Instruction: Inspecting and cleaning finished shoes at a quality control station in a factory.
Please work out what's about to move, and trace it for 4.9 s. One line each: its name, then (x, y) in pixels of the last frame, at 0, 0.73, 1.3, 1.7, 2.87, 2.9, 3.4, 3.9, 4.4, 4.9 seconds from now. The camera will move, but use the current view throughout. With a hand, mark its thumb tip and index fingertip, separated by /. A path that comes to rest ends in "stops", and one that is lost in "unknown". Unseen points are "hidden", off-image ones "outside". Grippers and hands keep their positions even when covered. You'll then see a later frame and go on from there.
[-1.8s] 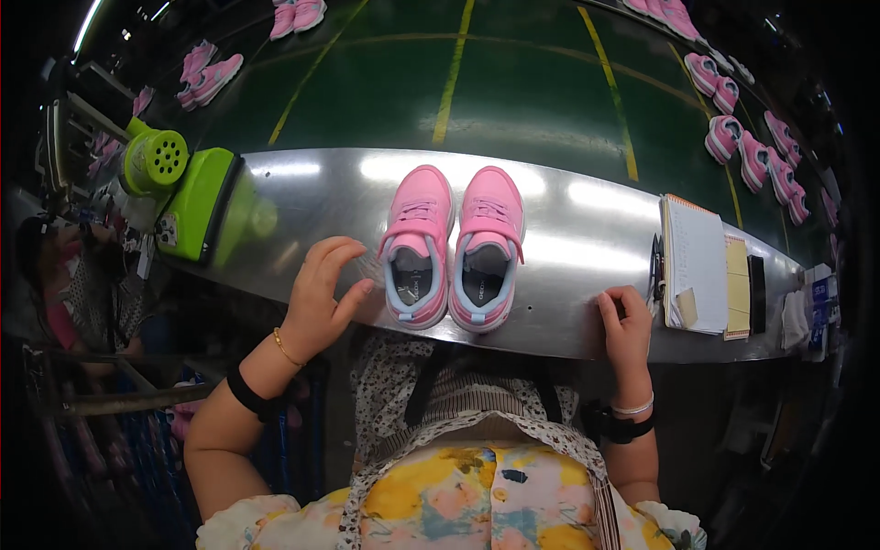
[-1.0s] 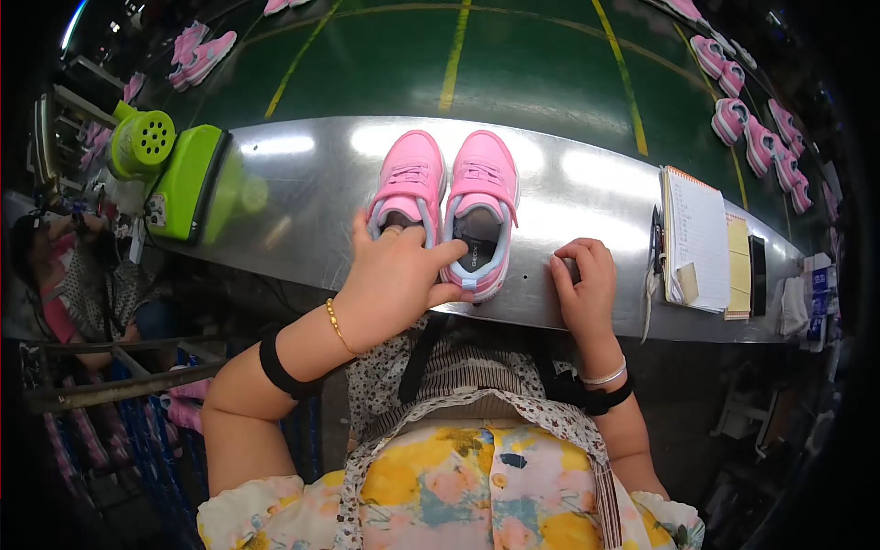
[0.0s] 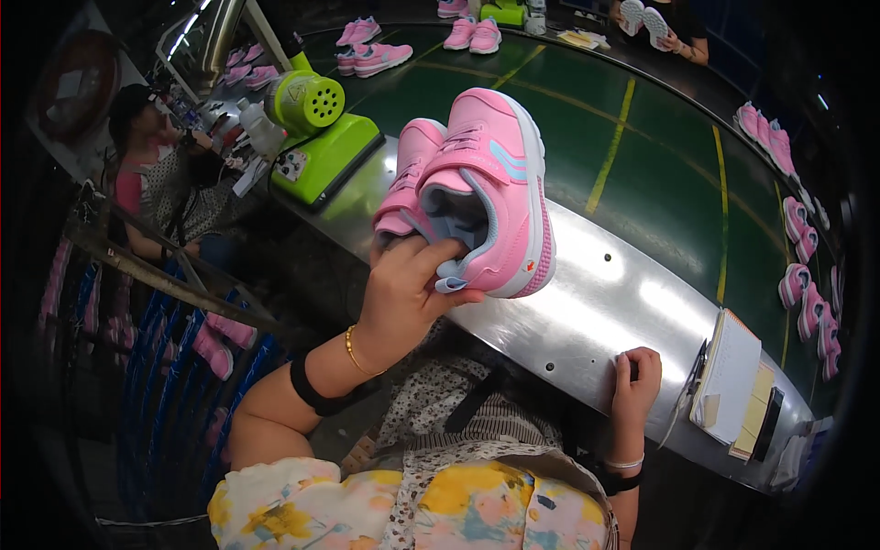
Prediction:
pair of pink sneakers: (470, 190) (20, 254) (50, 272) stops
pink sneaker, left foot: (793, 285) (793, 285) (793, 285) (793, 285) (793, 285) (793, 285) (793, 285) (807, 305) (764, 284) (500, 240)
pink sneaker, right foot: (810, 311) (810, 311) (810, 311) (810, 311) (810, 311) (810, 311) (810, 311) (821, 324) (780, 312) (587, 244)
left hand: (483, 299)/(457, 251) (43, 264)/(32, 265) (217, 227)/(219, 209) (504, 310)/(515, 301) (512, 307)/(519, 292) (511, 307)/(518, 292) (495, 303)/(504, 260) (490, 299)/(484, 263) (502, 299)/(511, 261) (489, 248)/(485, 212)
right hand: (623, 361)/(627, 362) (634, 347)/(639, 345) (637, 354)/(640, 355) (626, 365)/(632, 356) (666, 378)/(674, 356) (687, 377)/(695, 356) (790, 329)/(804, 318) (805, 317)/(814, 321) (764, 307)/(774, 302) (543, 321)/(561, 279)

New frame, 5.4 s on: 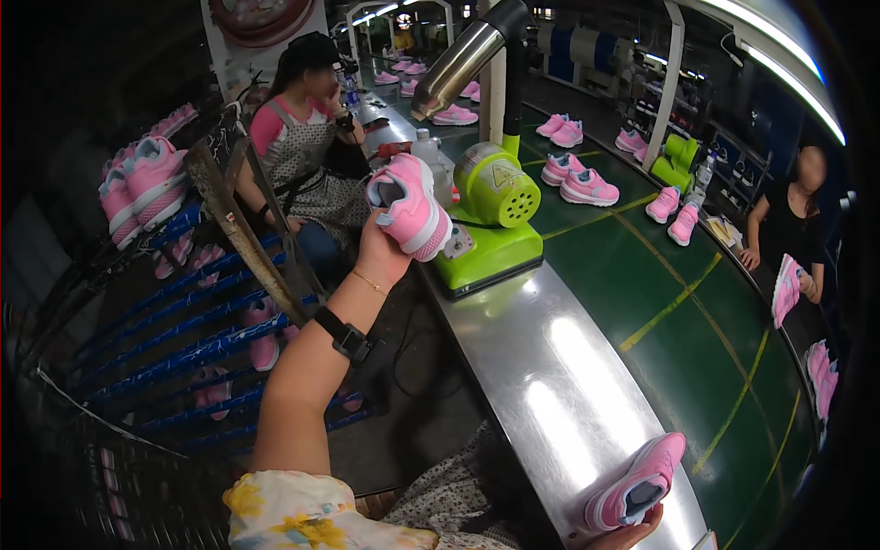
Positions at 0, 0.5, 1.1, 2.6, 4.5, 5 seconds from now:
pink sneaker, left foot: (408, 206) (412, 170) (412, 167) (566, 360) (566, 360) (590, 424)
pink sneaker, right foot: (637, 485) (634, 484) (634, 483) (616, 411) (642, 429) (638, 473)
left hand: (390, 203)/(405, 191) (393, 159)/(406, 152) (393, 159)/(408, 151) (596, 402)/(604, 383) (575, 336)/(570, 301) (559, 433)/(580, 420)
right hand: (628, 520)/(656, 505) (651, 514)/(659, 483) (654, 502)/(661, 472) (614, 455)/(631, 422) (619, 475)/(643, 438) (602, 511)/(625, 484)

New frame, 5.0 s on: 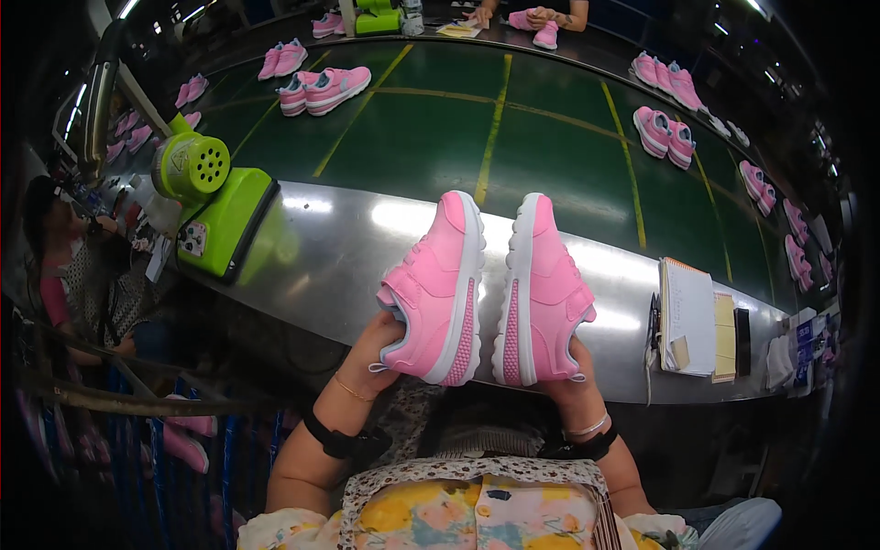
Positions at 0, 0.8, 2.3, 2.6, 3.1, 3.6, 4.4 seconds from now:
pink sneaker, left foot: (437, 291) (480, 282) (491, 288) (502, 294) (484, 314) (470, 295) (509, 293)
pink sneaker, right foot: (539, 291) (560, 295) (574, 298) (579, 303) (568, 323) (586, 309) (575, 305)
left hand: (413, 326)/(426, 295) (463, 341)/(448, 279) (470, 345)/(449, 276) (483, 348)/(464, 271) (465, 287)/(456, 273) (446, 275)/(481, 278) (476, 280)/(513, 273)
right hand: (544, 348)/(543, 306) (559, 357)/(571, 308) (565, 363)/(594, 332) (571, 363)/(601, 343) (619, 314)/(609, 308) (614, 306)/(586, 295) (597, 305)/(567, 294)

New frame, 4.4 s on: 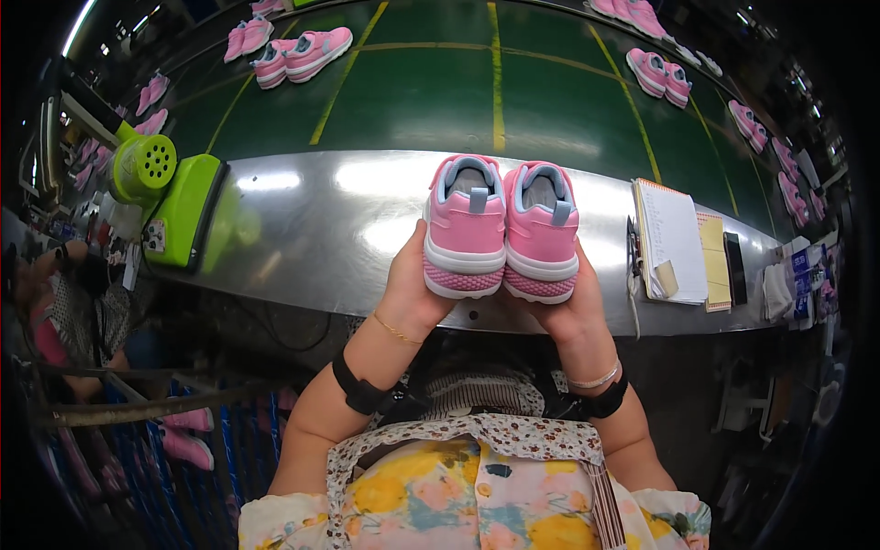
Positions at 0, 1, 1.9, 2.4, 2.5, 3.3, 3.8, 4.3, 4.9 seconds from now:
pink sneaker, left foot: (465, 225) (422, 218) (475, 232) (545, 248) (546, 228) (530, 159) (617, 80) stops
pink sneaker, right foot: (540, 231) (547, 237) (540, 241) (580, 192) (605, 171) (577, 152) (648, 102) stops
pink sneaker, left foot: (276, 62) (276, 62) (276, 62) (276, 62) (276, 62) (276, 62) (276, 62) (276, 62) (369, 0)
pink sneaker, right foot: (318, 54) (318, 54) (318, 54) (318, 54) (318, 54) (318, 54) (318, 54) (318, 54) (387, 14)
left hand: (426, 217)/(466, 204) (396, 213)/(454, 201) (447, 262)/(442, 236) (411, 247)/(406, 232) (407, 251)/(403, 238) (406, 257)/(405, 249) (391, 259)/(392, 247) (326, 99)/(325, 66) (333, 92)/(317, 88)
right hand: (567, 230)/(531, 220) (575, 238)/(540, 229) (584, 232)/(595, 207) (650, 247)/(607, 206) (661, 243)/(610, 201) (570, 196)/(579, 153) (546, 206)/(556, 182) (535, 257)/(545, 239) (521, 252)/(525, 243)

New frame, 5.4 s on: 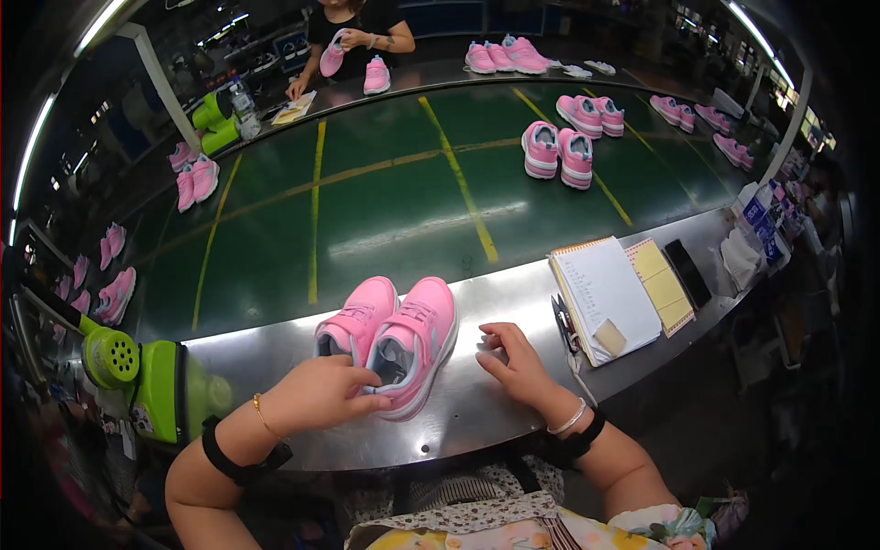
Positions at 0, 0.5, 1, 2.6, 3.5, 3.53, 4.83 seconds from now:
pink sneaker, left foot: (353, 324) (389, 397) (362, 413) (345, 407) (337, 410) (336, 407) (350, 406)
pink sneaker, right foot: (411, 344) (452, 379) (467, 374) (448, 371) (452, 364) (451, 363) (467, 364)
left hand: (382, 397)/(359, 382) (388, 424)/(367, 386) (370, 429)/(377, 402) (386, 446)/(348, 388) (378, 445)/(366, 405) (379, 442)/(367, 401) (334, 369)/(351, 353)
right hand: (478, 358)/(483, 333) (471, 397)/(475, 353) (498, 379)/(470, 368) (477, 421)/(486, 354) (488, 419)/(477, 380) (488, 417)/(475, 379) (494, 340)/(481, 327)

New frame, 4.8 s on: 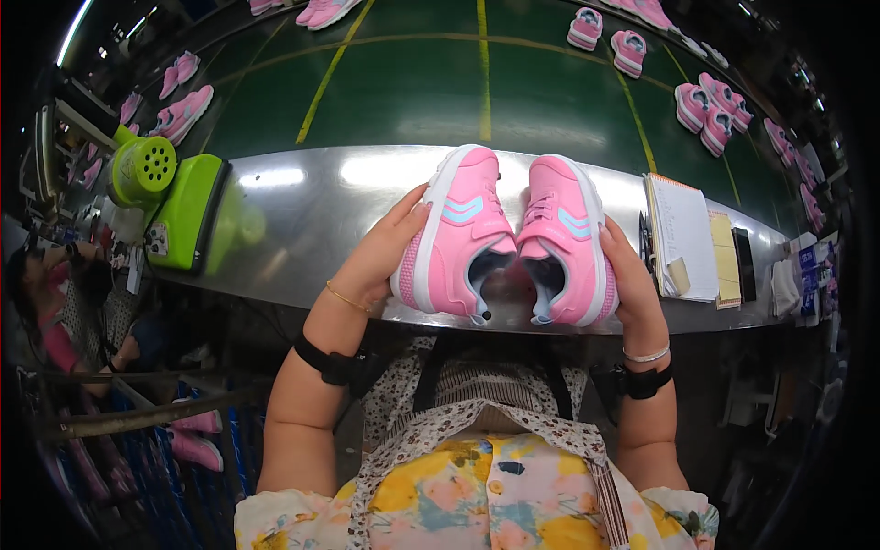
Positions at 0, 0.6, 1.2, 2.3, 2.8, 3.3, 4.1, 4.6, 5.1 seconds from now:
pink sneaker, left foot: (457, 236) (471, 208) (468, 199) (410, 177) (410, 177) (411, 177) (406, 176) (416, 203) (441, 228)
pink sneaker, right foot: (567, 243) (557, 221) (565, 213) hidden (593, 200) (591, 199) (591, 198) (582, 223) (534, 232)
left hand: (430, 200)/(444, 192) (441, 207)/(474, 199) (425, 201)/(461, 189) (403, 208)/(395, 186) (402, 206)/(400, 184) (400, 206)/(401, 185) (396, 203)/(396, 179) (375, 220)/(400, 183) (383, 197)/(454, 205)
right hand: (600, 230)/(582, 215) (582, 225)/(551, 213) (601, 222)/(569, 206) unknown

